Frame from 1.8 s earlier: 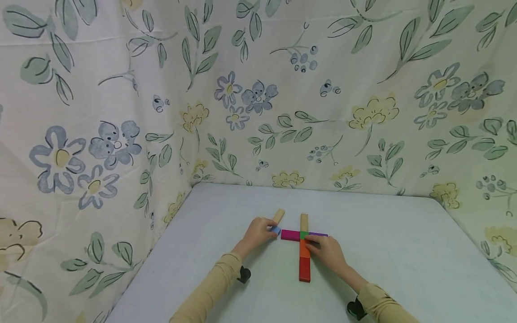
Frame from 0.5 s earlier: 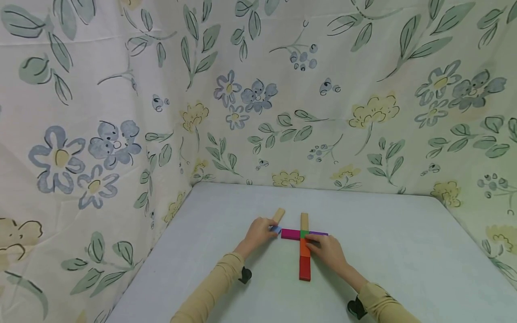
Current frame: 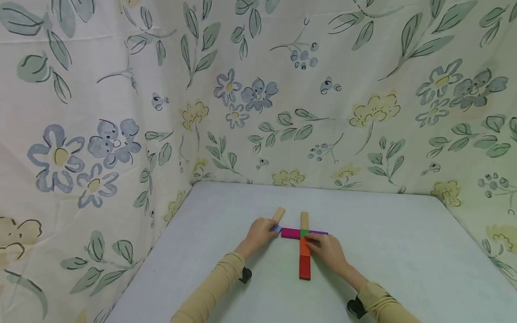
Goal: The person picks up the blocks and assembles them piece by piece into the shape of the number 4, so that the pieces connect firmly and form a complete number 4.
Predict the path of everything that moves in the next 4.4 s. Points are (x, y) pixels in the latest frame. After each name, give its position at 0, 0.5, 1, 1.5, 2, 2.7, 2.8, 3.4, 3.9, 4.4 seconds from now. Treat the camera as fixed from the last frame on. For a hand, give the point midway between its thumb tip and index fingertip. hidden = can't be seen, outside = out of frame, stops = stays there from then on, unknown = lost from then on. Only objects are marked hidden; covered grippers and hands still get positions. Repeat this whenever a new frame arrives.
long natural wood block: (278, 215) (278, 215) (278, 215) (278, 215) (278, 215) (279, 216) (278, 216) (274, 210) (273, 204) (277, 198)
left hand: (278, 231) (278, 232) (278, 226) (275, 210) (275, 212) (277, 218) (277, 218) (274, 211) (272, 205) (276, 200)

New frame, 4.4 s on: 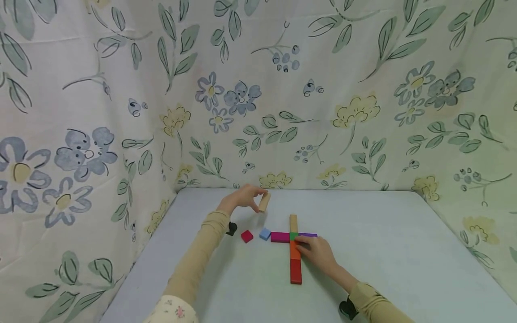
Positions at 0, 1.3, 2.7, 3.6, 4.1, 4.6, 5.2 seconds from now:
long natural wood block: (264, 202) (273, 221) stops
left hand: (264, 204) (273, 222) (273, 225) (259, 215) (250, 218) (245, 231) (245, 236)

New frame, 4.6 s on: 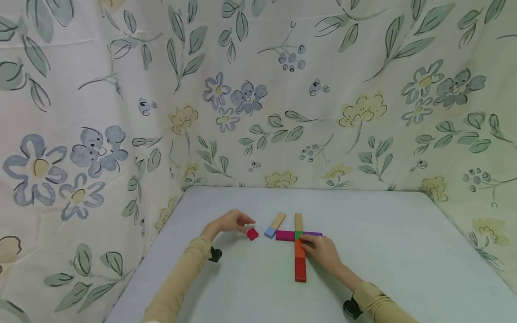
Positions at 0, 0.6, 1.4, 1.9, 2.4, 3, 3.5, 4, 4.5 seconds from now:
small crimson block: (252, 233) (252, 234) (255, 229) (267, 215) (275, 207) (279, 204) (283, 207) (283, 209) (285, 211)
left hand: (251, 228) (251, 234) (253, 229) (264, 216) (272, 207) (278, 204) (280, 207) stops

